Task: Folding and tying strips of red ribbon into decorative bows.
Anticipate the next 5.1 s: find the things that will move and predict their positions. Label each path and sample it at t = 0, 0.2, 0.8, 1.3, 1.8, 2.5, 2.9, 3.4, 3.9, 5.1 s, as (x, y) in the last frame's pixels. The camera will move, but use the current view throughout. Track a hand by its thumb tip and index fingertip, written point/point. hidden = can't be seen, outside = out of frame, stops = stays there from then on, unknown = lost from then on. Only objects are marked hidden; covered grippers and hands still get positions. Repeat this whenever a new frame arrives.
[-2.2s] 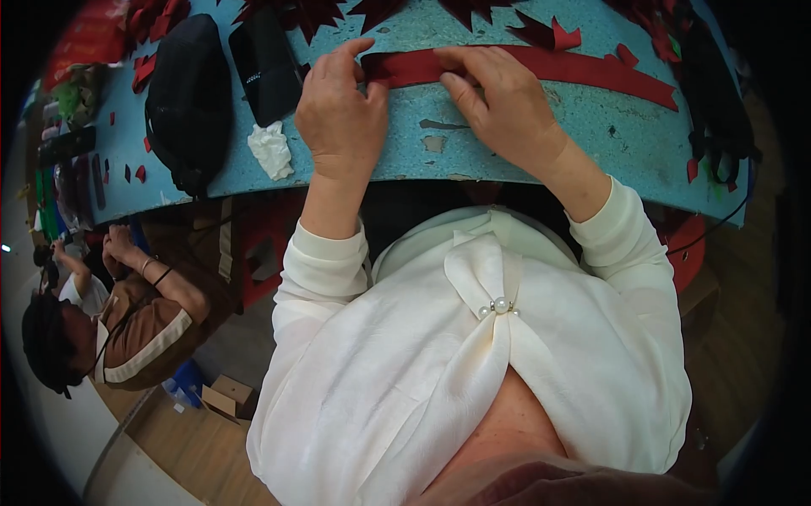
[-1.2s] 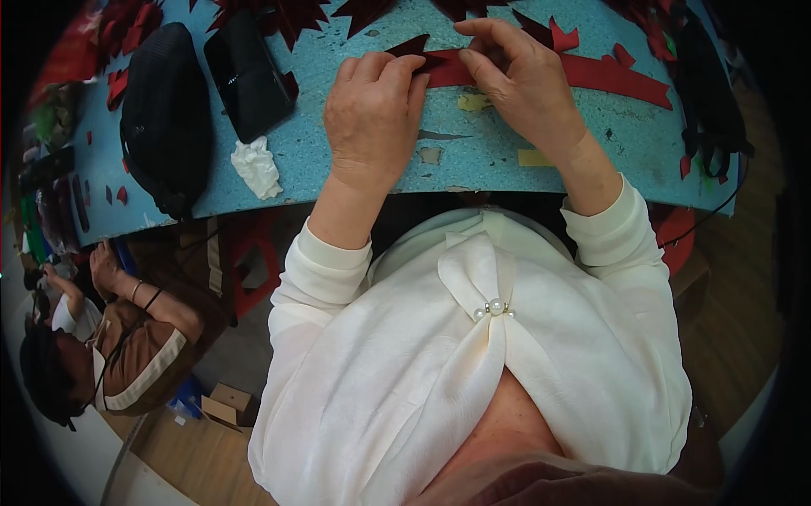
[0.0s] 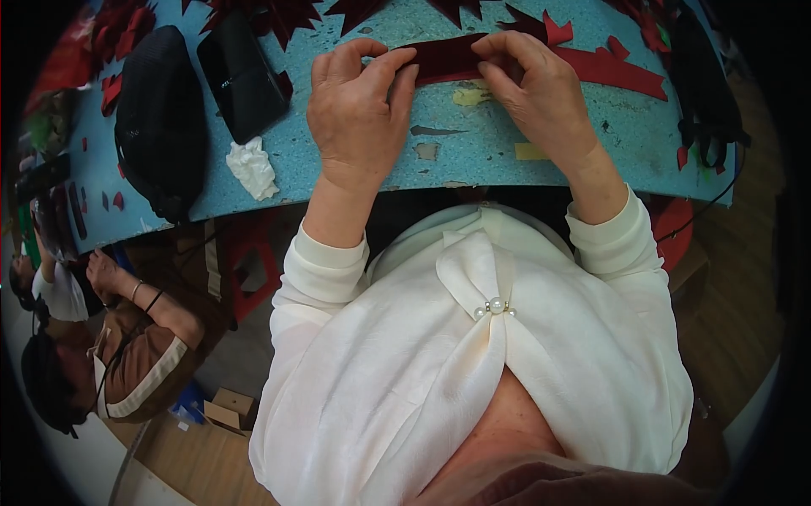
dark red velvet ribbon strip with notched ends: (456, 58) (458, 61) (509, 58) (527, 58) (529, 56) (525, 53) (483, 54) (446, 57) (453, 46) (512, 48)
left hand: (407, 70)/(408, 55) (413, 74)/(413, 59) (388, 66)/(386, 44) (430, 113)/(416, 56) (413, 79)/(383, 52) (400, 60)/(365, 75) (415, 61)/(387, 71) (417, 68)/(389, 74) (443, 54)/(432, 35) (484, 48)/(499, 28)
right hand: (488, 64)/(483, 48) (493, 68)/(488, 50) (554, 51)/(555, 16) (466, 105)/(456, 46) (455, 105)/(452, 45) (438, 104)/(441, 41) (488, 71)/(504, 19) (434, 54)/(424, 28) (455, 43)/(452, 31) (530, 24)/(513, 12)

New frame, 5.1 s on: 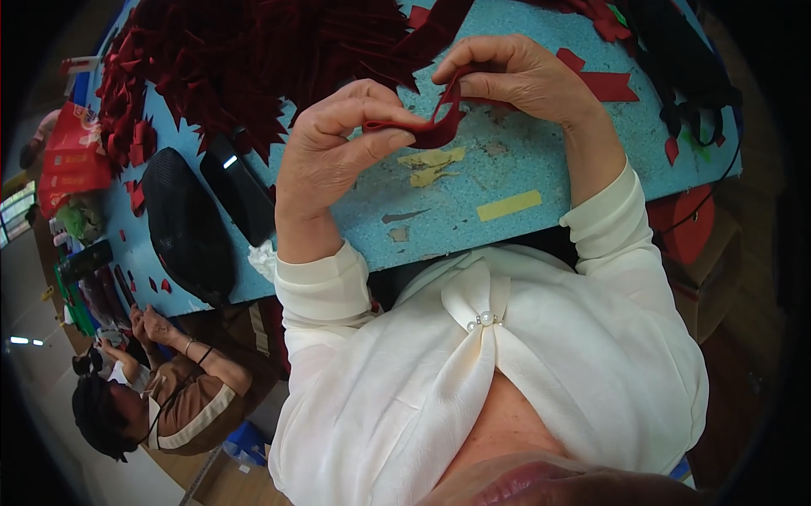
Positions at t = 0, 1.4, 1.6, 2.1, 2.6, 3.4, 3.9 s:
dark red velvet ribbon strip with notched ends: (444, 124) (444, 128) (445, 128) (450, 124) (451, 136) (457, 154) (456, 152)
left hand: (409, 144)/(416, 120) (422, 128)/(416, 105) (416, 124)/(415, 102) (420, 124)/(414, 108) (420, 129)/(417, 113) (424, 148)/(418, 130) (432, 152)/(425, 132)
right hand: (458, 88)/(439, 81) (440, 95)/(416, 92) (435, 99)/(417, 92) (442, 76)/(429, 95) (434, 116)/(429, 113) (439, 138)/(447, 136) (443, 119)/(446, 109)

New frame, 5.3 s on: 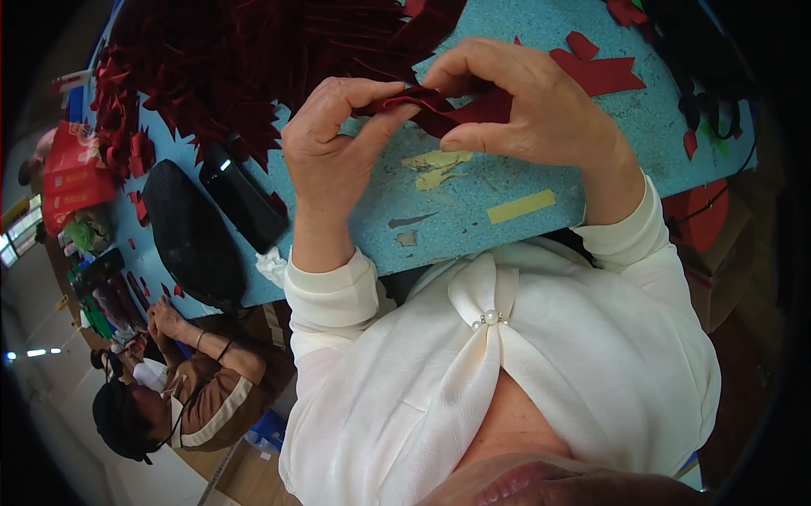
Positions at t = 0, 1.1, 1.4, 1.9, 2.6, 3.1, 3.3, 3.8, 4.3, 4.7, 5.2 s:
dark red velvet ribbon strip with notched ends: (441, 114) (427, 108) (420, 106) (414, 102) (432, 110) (439, 115) (431, 113) (433, 112) (435, 124) (408, 105) (411, 94)
left hand: (405, 109)/(397, 88) (399, 116)/(390, 87) (394, 114)/(385, 90) (386, 113)/(375, 87) (417, 122)/(410, 99) (421, 120)/(408, 91) (424, 115)/(406, 91) (430, 111)/(422, 94) (430, 106)/(420, 88) (414, 87)/(402, 65) (404, 72)/(397, 54)
right hand: (453, 121)/(438, 78) (461, 92)/(450, 78) (472, 74)/(465, 70) (479, 78)/(465, 74) (444, 85)/(454, 72) (440, 80)/(462, 80) (437, 80)/(461, 81) (449, 82)/(467, 77) (450, 97)/(454, 98) (444, 91)/(425, 87) (437, 80)/(422, 75)

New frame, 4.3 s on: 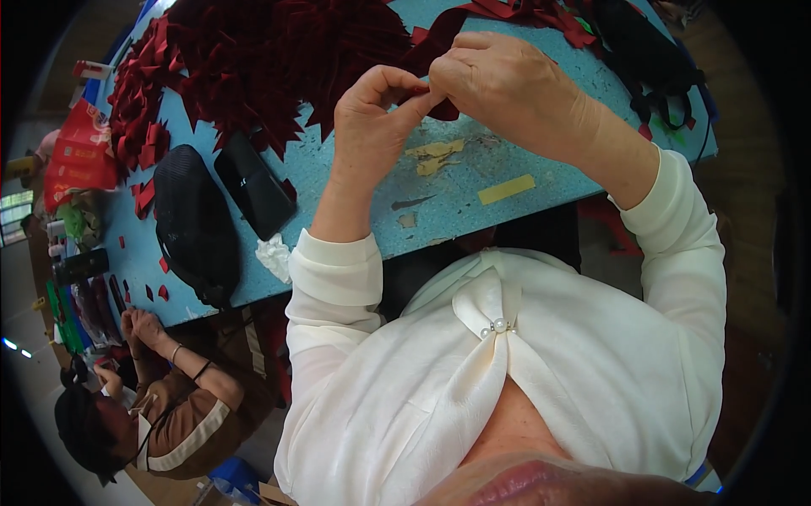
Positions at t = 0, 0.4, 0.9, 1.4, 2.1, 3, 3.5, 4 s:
dark red velvet ribbon strip with notched ends: (441, 108) (421, 95) (422, 90) (418, 87) (410, 78) (394, 66) (397, 76) (390, 71)
left hand: (436, 98)/(429, 83) (425, 82)/(417, 67) (417, 76)/(412, 64) (415, 76)/(411, 65) (406, 72)/(404, 58) (373, 61)/(369, 47) (359, 60)/(355, 43) (366, 62)/(360, 45)
right hand: (452, 86)/(457, 79) (447, 85)/(436, 76) (442, 78)/(433, 70) (439, 80)/(426, 72) (440, 84)/(426, 75) (444, 101)/(426, 85) (420, 109)/(432, 85) (404, 84)/(405, 84)

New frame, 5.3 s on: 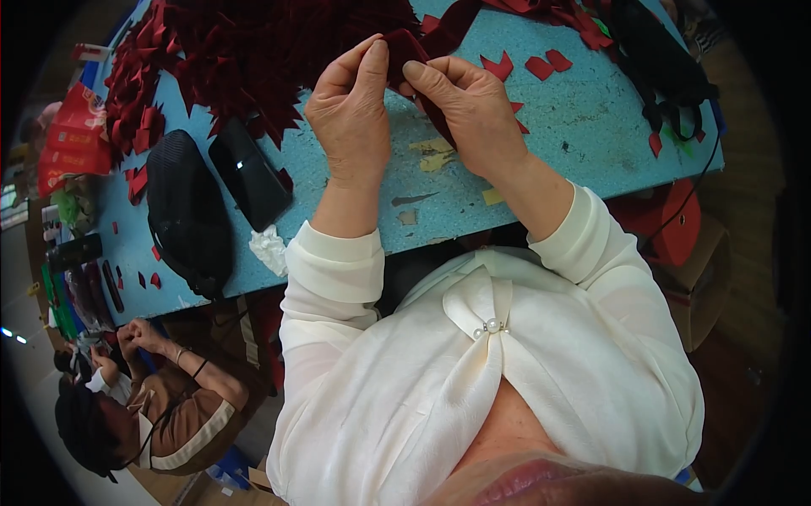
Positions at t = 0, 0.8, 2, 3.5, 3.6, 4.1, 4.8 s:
dark red velvet ribbon strip with notched ends: (405, 58) (406, 53) (388, 68) (438, 102) (439, 102) (444, 112) (456, 76)
left hand: (381, 51)/(377, 37) (375, 59)/(375, 44) (350, 51)/(351, 43) (419, 104)/(417, 79) (417, 106)/(414, 79) (424, 122)/(422, 93) (433, 131)/(435, 102)
right hand: (415, 72)/(406, 78) (406, 68)/(403, 86) (403, 116)/(409, 108) (440, 53)/(433, 47) (431, 63)/(429, 67) (428, 88)/(409, 90) (436, 88)/(419, 71)

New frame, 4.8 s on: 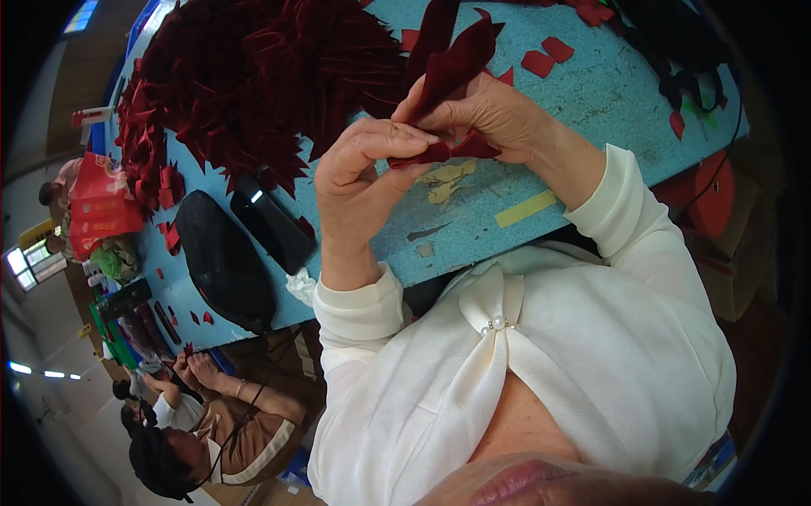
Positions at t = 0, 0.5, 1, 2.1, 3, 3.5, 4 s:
dark red velvet ribbon strip with notched ends: (441, 108) (443, 126) (448, 129) (455, 116) (457, 115) (451, 120) (454, 124)
left hand: (428, 171)/(421, 148) (431, 170)/(426, 148) (429, 150)/(421, 123) (438, 132)/(432, 108) (445, 136)/(439, 116) (442, 132)/(436, 111) (448, 130)/(438, 114)
right hand: (423, 124)/(403, 107) (421, 115)/(409, 92) (426, 109)/(424, 107) (441, 98)/(433, 81) (459, 88)/(435, 79) (434, 103)/(425, 86) (428, 106)/(428, 84)

